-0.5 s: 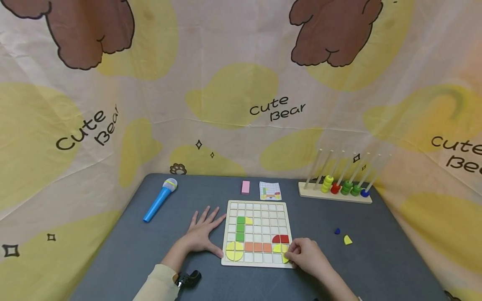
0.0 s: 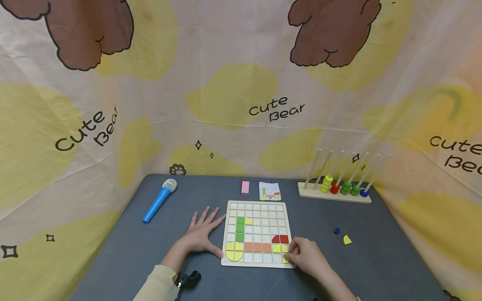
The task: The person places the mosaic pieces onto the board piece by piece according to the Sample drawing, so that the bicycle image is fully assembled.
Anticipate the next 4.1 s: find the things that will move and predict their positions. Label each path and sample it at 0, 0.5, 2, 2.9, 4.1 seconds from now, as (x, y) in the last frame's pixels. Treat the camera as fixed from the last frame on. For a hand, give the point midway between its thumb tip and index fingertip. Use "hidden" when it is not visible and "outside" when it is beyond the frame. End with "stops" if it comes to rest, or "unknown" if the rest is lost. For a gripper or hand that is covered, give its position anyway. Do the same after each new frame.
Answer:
yellow quarter-circle mosaic piece: (346, 240) (346, 240) (345, 239) (321, 234) (277, 254)
right hand: (284, 257) (294, 248) (342, 241) (320, 236) (275, 254)

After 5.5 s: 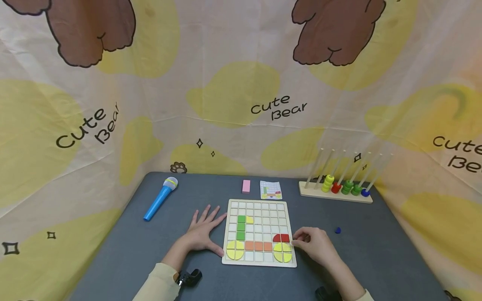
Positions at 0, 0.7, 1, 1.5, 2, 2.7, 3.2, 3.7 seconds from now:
small dark blue mosaic piece: (338, 230) (338, 231) (338, 232) (332, 233) (311, 228) (276, 240) (258, 256) (258, 254)
right hand: (290, 243) (334, 232) (336, 235) (330, 236) (309, 231) (276, 241) (256, 259) (255, 258)

